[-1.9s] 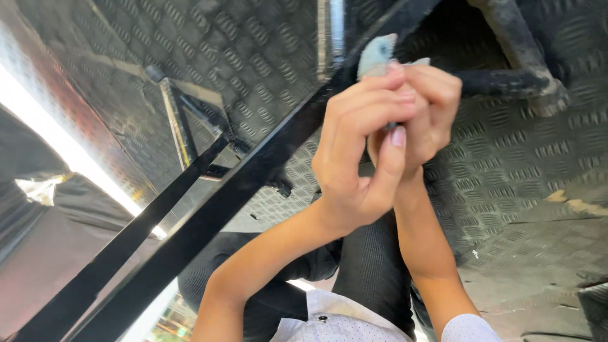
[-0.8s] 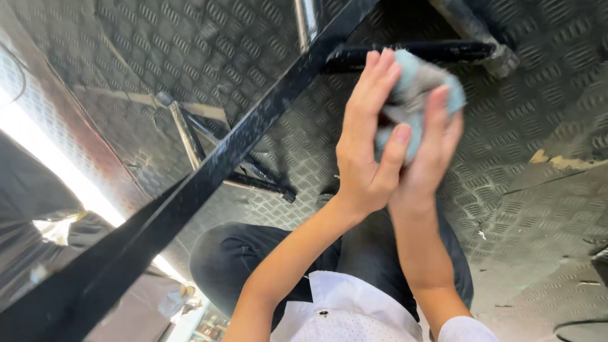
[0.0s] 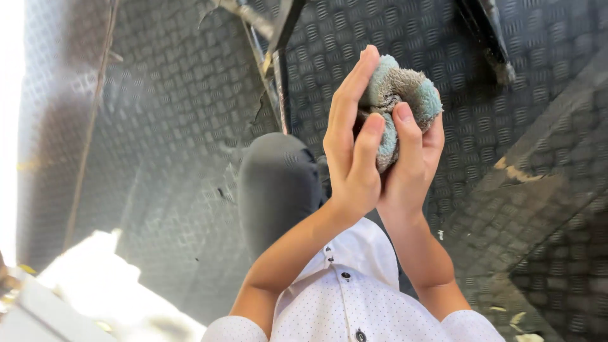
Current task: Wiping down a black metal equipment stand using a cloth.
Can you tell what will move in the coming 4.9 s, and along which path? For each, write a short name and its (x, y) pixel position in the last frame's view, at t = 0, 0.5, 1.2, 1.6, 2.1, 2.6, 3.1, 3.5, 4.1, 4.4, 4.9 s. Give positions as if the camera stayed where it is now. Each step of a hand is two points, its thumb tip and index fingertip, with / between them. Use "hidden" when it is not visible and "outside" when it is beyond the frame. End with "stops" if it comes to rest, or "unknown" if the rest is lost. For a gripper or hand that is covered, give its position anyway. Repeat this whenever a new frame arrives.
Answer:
light blue and gray cloth: (399, 103) (261, 194) (160, 192) (175, 120) (228, 50) outside outside outside (262, 21) (258, 32) (269, 63)
left hand: (375, 121)/(367, 70) (244, 227)/(212, 180) (151, 214)/(153, 183) (161, 138)/(171, 117) (210, 67)/(230, 47) outside outside outside (254, 61)/(262, 45) (251, 66)/(256, 50) (255, 85)/(261, 71)
right hand: (407, 107)/(404, 85) (289, 193)/(283, 172) (167, 197)/(167, 188) (182, 126)/(185, 121) (234, 57)/(237, 46) outside outside outside (273, 34)/(258, 25) (264, 61)/(256, 49) (273, 88)/(267, 81)

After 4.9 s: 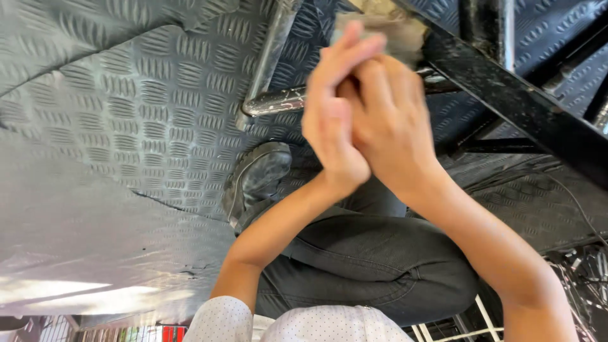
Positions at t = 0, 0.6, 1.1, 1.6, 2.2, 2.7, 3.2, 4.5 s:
light blue and gray cloth: (385, 36) (318, 73) (329, 255) outside outside hidden hidden outside
left hand: (344, 100)/(364, 51) (281, 103)/(310, 65) (299, 280)/(280, 206) outside outside unknown
right hand: (347, 96)/(349, 69) (311, 120)/(303, 101) (325, 251)/(317, 210) outside outside unknown

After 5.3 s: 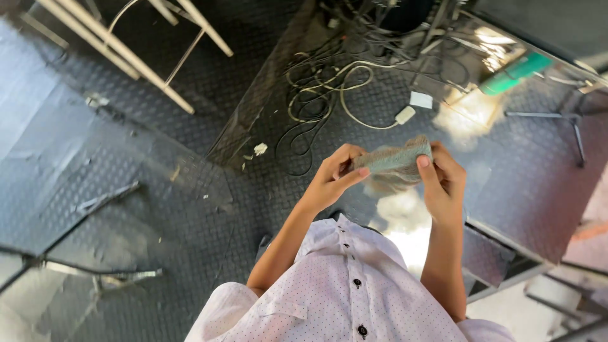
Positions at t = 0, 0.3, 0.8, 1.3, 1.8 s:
light blue and gray cloth: (392, 163) (314, 177) (182, 274) (152, 291) (239, 213)
left hand: (369, 171)/(360, 170) (305, 177)/(300, 177) (162, 280)/(152, 282) (137, 307)/(134, 304) (260, 239)/(243, 215)
right hand: (420, 157)/(413, 156) (320, 176)/(313, 154) (204, 274)/(202, 260) (158, 286)/(173, 277) (248, 246)/(241, 239)

